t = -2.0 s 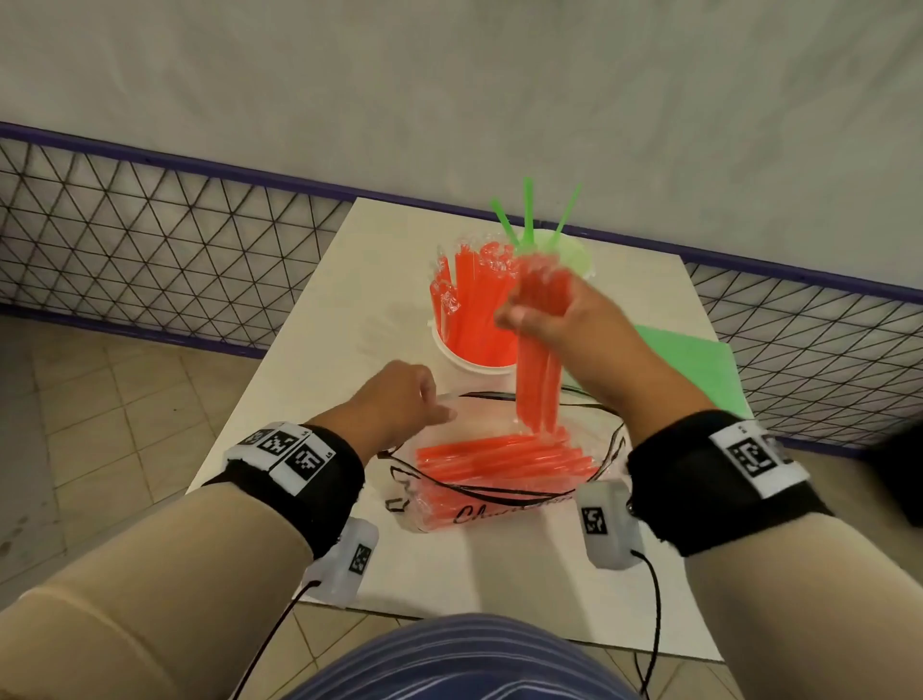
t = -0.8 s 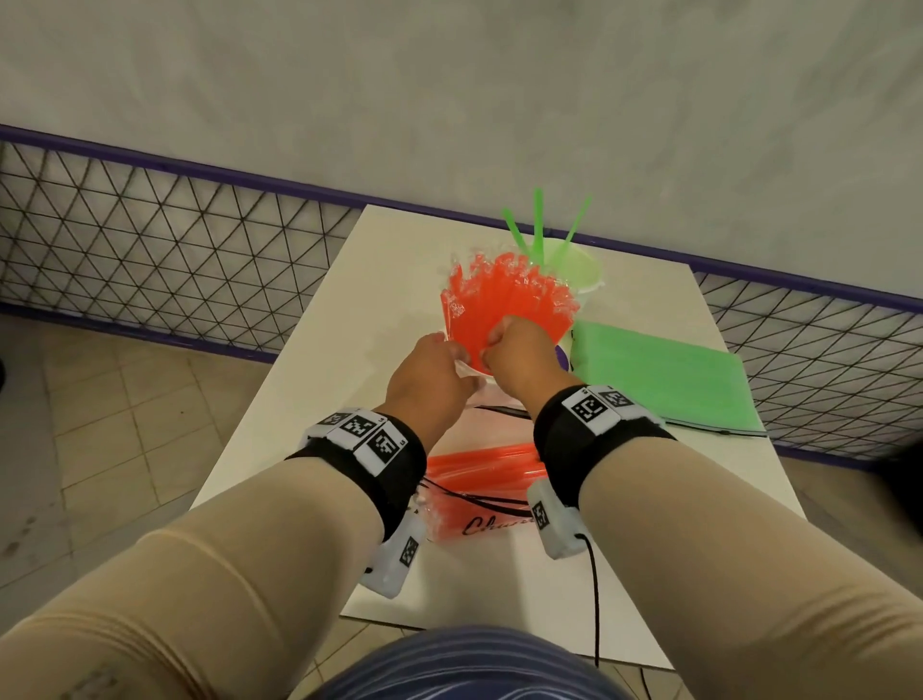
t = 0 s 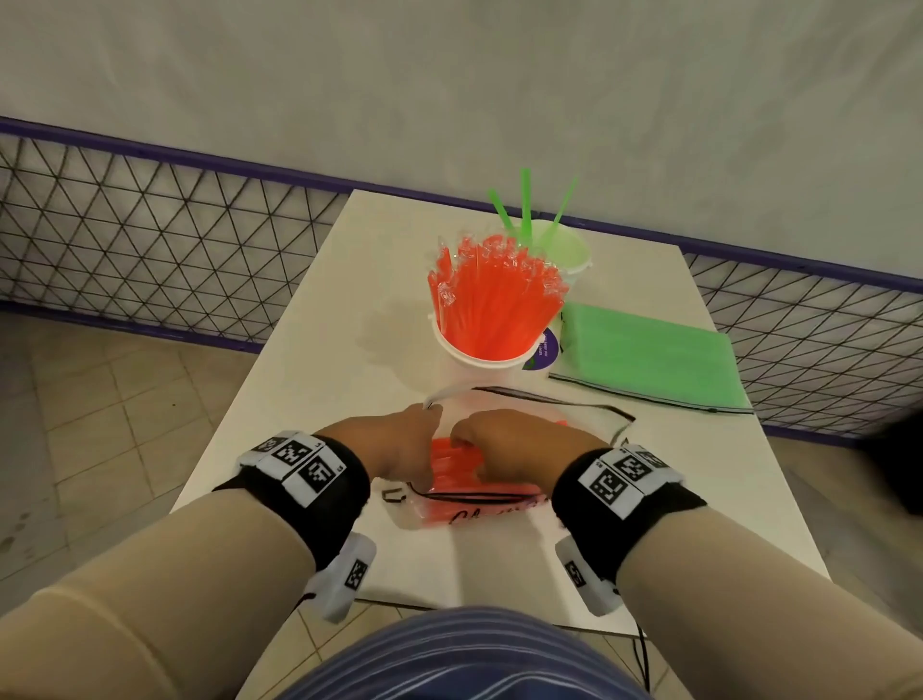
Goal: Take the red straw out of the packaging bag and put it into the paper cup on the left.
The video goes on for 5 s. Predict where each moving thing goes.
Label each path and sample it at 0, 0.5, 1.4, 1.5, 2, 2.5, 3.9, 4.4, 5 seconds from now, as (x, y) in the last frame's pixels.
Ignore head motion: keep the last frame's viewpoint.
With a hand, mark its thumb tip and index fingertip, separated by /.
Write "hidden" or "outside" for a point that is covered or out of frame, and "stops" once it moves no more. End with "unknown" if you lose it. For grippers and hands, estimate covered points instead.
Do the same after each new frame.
bunch of red straws: hidden hidden (497, 374) (527, 360) (543, 251) (499, 282) hidden hidden hidden
left hand: (423, 489)/(435, 419) (422, 505)/(442, 397) (458, 444)/(451, 417) (464, 425)/(448, 416) (476, 366)/(465, 350) (480, 365)/(467, 357) (440, 422)/(432, 430) (425, 506)/(439, 445) (436, 489)/(444, 456)
right hand: (478, 468)/(456, 447) (461, 499)/(461, 466) (480, 395)/(470, 363) (497, 346)/(494, 313) (517, 230)/(527, 213) (455, 339)/(481, 308) (469, 451)/(457, 444) (455, 482)/(448, 464) (474, 438)/(461, 434)

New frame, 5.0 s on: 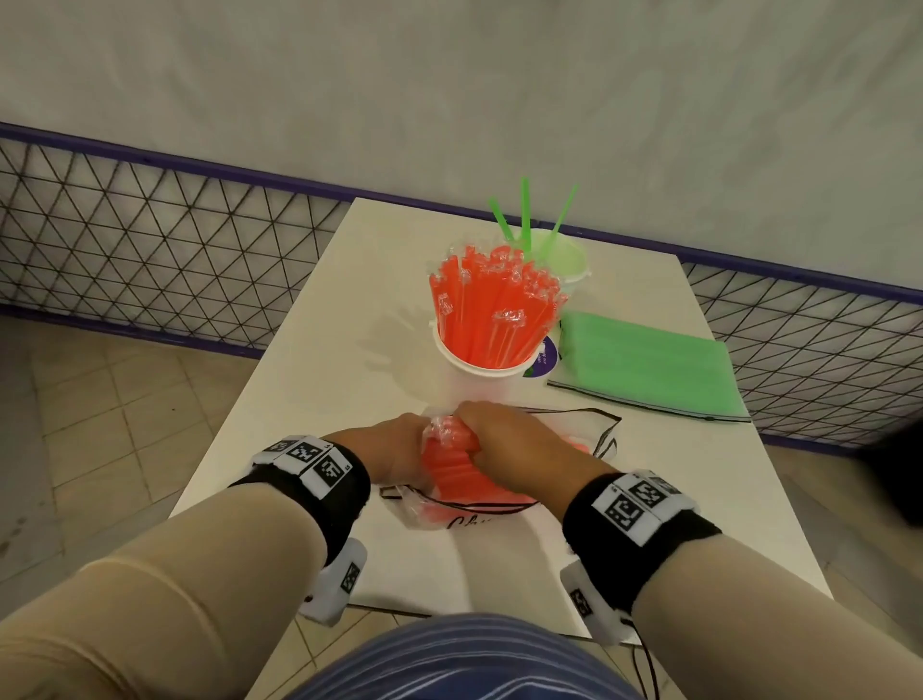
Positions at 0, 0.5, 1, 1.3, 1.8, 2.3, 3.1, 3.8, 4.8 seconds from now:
bunch of red straws: (453, 447) (536, 277) (510, 289) hidden hidden hidden hidden hidden hidden
clear packaging bag with black trim: (500, 468) (488, 466) (488, 466) (488, 466) (488, 466) (488, 466) (498, 474) (488, 465) (480, 467)
left hand: (435, 495)/(443, 462) (464, 358)/(459, 337) (471, 370)/(461, 365) (470, 369)/(459, 360) (471, 374)/(461, 359) (467, 371)/(460, 354) (429, 507)/(436, 433) (445, 464)/(429, 439) (475, 359)/(450, 360)
right hand: (473, 444)/(460, 440) (506, 235)/(523, 222) (478, 279)/(521, 245) (470, 256)/(527, 167) (441, 311)/(457, 252) (465, 309)/(476, 270) (460, 491)/(449, 451) (478, 404)/(471, 398) (431, 246)/(458, 144)

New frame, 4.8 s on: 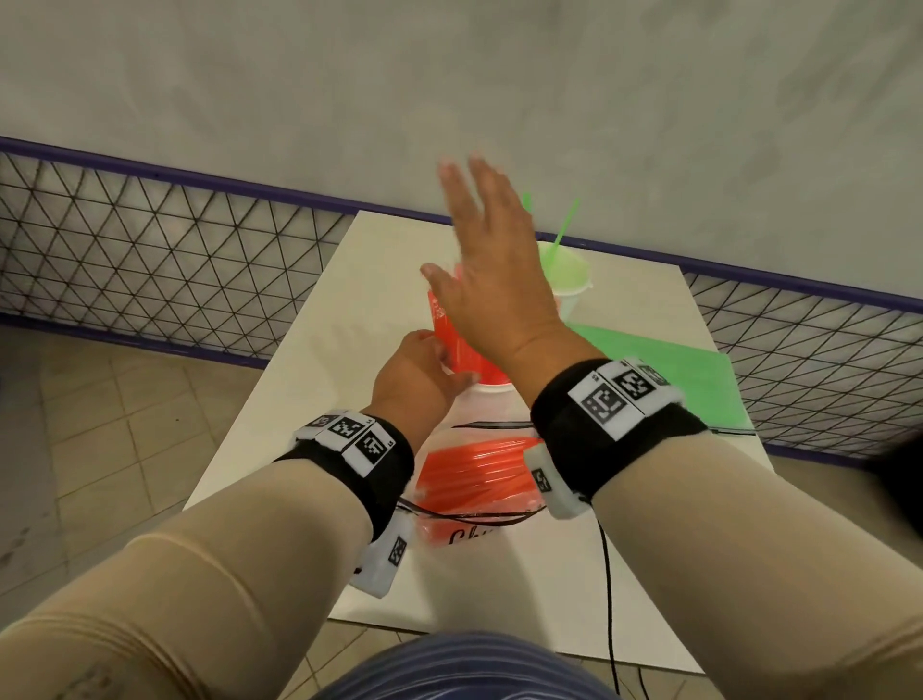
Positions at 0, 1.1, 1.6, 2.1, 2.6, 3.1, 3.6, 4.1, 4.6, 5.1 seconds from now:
bunch of red straws: hidden hidden hidden hidden hidden (479, 422) (555, 275) (508, 300) hidden hidden
left hand: (477, 372)/(451, 373) (433, 453)/(426, 462) (419, 515)/(424, 447) (436, 517)/(427, 446) (430, 519)/(424, 436) (415, 491)/(424, 420) (471, 374)/(453, 362) (484, 378)/(459, 373) (481, 376)/(463, 373) (438, 399)/(435, 397)
right hand: (431, 262)/(458, 164) (439, 441)/(441, 441) (464, 483)/(452, 461) (464, 491)/(447, 467) (473, 488)/(460, 475) (493, 441)/(478, 440) (520, 250)/(533, 242) (474, 303)/(543, 248) (446, 320)/(464, 262) (434, 361)/(423, 349)

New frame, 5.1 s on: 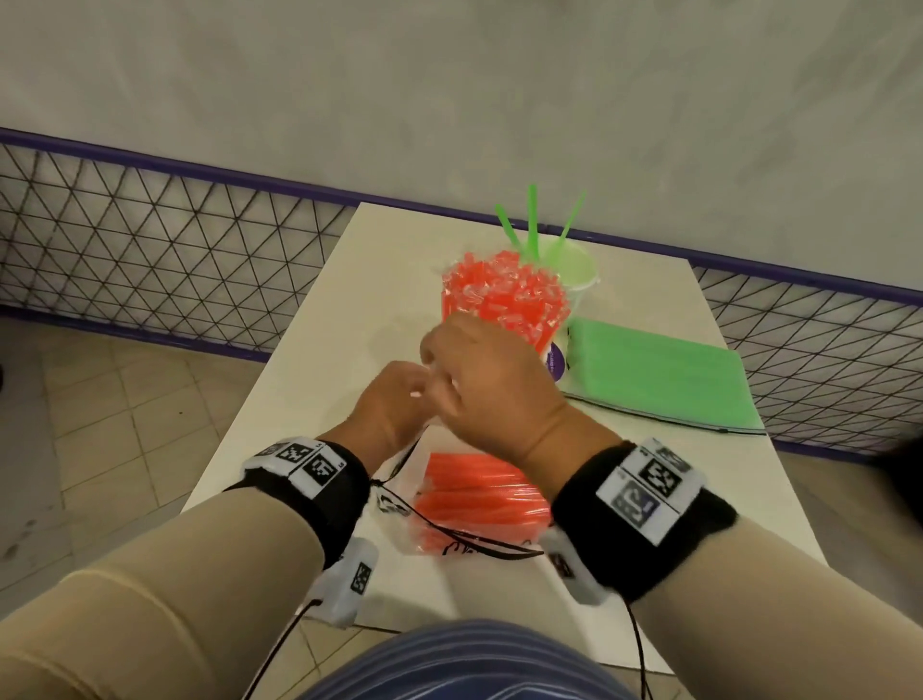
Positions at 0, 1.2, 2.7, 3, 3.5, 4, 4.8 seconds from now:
bunch of red straws: hidden hidden hidden hidden hidden (452, 503) (562, 311)
clear packaging bag with black trim: (476, 494) (489, 491) (495, 491) (495, 491) (491, 488) (502, 504) (499, 490)
left hand: (440, 398)/(438, 397) (437, 483)/(437, 455) (479, 365)/(457, 348) (457, 365)/(452, 330) (437, 472)/(434, 465) (424, 545)/(448, 450) (475, 395)/(455, 386)
right hand: (437, 362)/(426, 349) (485, 382)/(475, 342) (442, 317)/(454, 263) (427, 334)/(441, 266) (446, 473)/(453, 469) (477, 514)/(454, 481) (525, 304)/(520, 287)

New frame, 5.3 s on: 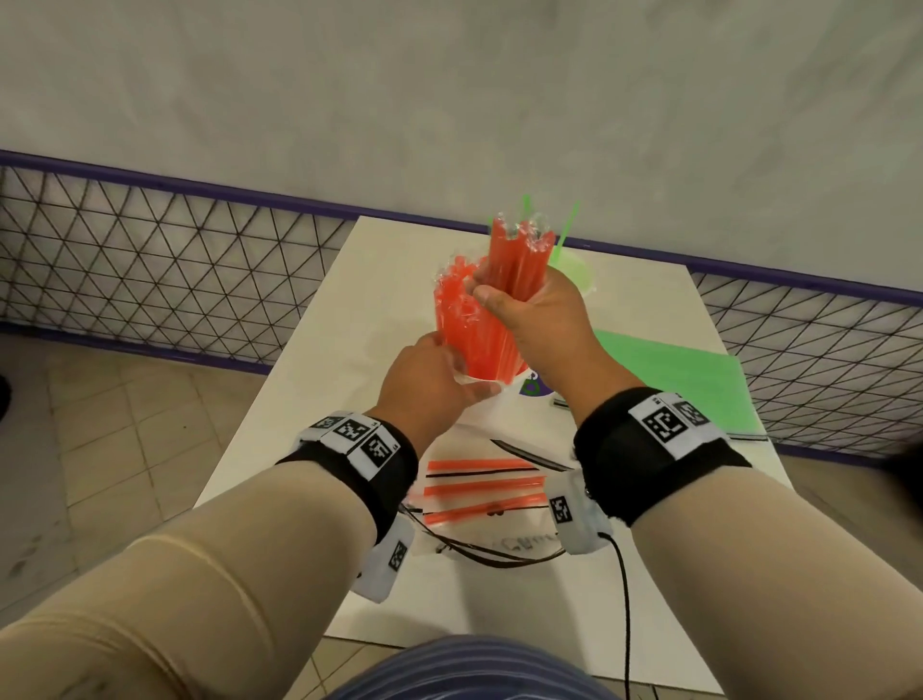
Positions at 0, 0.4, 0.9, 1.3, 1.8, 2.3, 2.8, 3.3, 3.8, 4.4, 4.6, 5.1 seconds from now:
bunch of red straws: (485, 489) (485, 489) (485, 489) (485, 489) (485, 489) (454, 501) (466, 490) (497, 413) (548, 287) (546, 304) (523, 303) (538, 286)
clear packaging bag with black trim: (487, 502) (487, 502) (487, 502) (487, 502) (487, 502) (498, 506) (498, 489) (482, 499) (507, 490) stops
left hand: (500, 383)/(472, 367) (495, 378)/(464, 384) (495, 379)/(461, 385) (483, 376)/(467, 388) (460, 382)/(441, 377) (421, 520)/(443, 469) (415, 516)/(433, 452) (408, 517)/(443, 458) (483, 366)/(471, 362) (510, 382)/(475, 354) (507, 390)/(483, 368) (494, 376)/(466, 372)
right hand: (473, 281)/(474, 270) (455, 282)/(463, 274) (478, 243)/(473, 162) (464, 328)/(470, 280) (465, 349)/(476, 293) (454, 523)/(441, 479) (465, 497)/(465, 484) (471, 424)/(463, 410) (546, 280)/(543, 255) (536, 296)/(533, 273) (509, 296)/(501, 272) (531, 262)/(541, 233)

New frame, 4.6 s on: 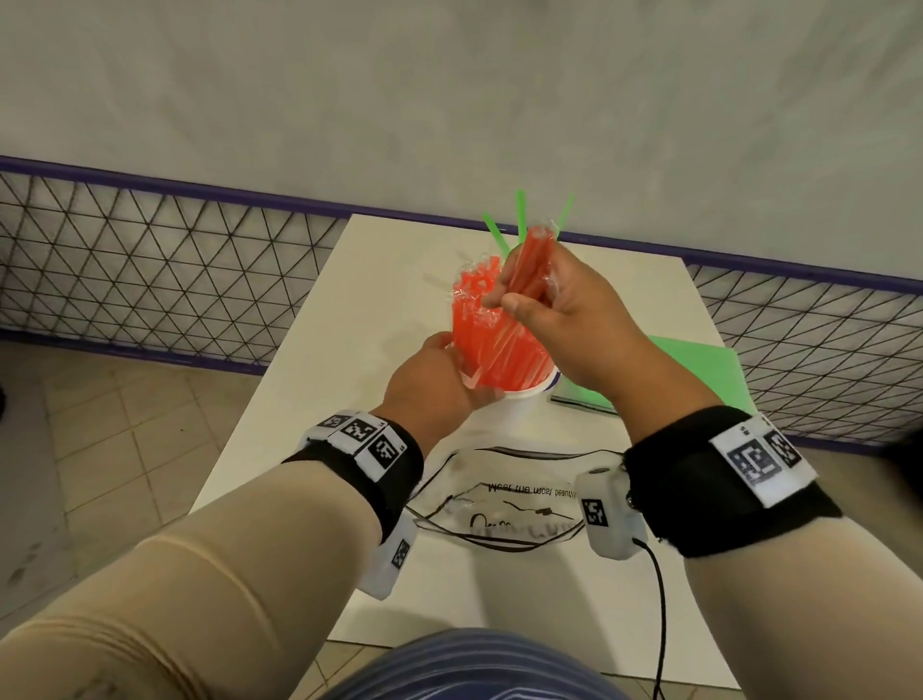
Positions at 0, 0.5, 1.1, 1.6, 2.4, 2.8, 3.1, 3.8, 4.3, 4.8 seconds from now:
bunch of red straws: (516, 300) (532, 282) (544, 290) (535, 283) (493, 292) (482, 286) (510, 284) (500, 317) hidden hidden
left hand: (503, 388)/(479, 366) (489, 374)/(462, 370) (481, 367)/(462, 367) (480, 372)/(461, 362) (492, 368)/(464, 372) (518, 364)/(494, 326) (520, 372)/(480, 365) (507, 369)/(472, 352) (470, 357)/(467, 367) (466, 370)/(458, 368)
right hand: (502, 294)/(493, 270) (524, 258)/(533, 228) (537, 270)/(561, 240) (514, 294)/(538, 223) (471, 273)/(474, 252) (461, 297)/(455, 265) (492, 282)/(483, 244) (468, 238)/(495, 120) (449, 335)/(470, 271) (456, 344)/(472, 275)

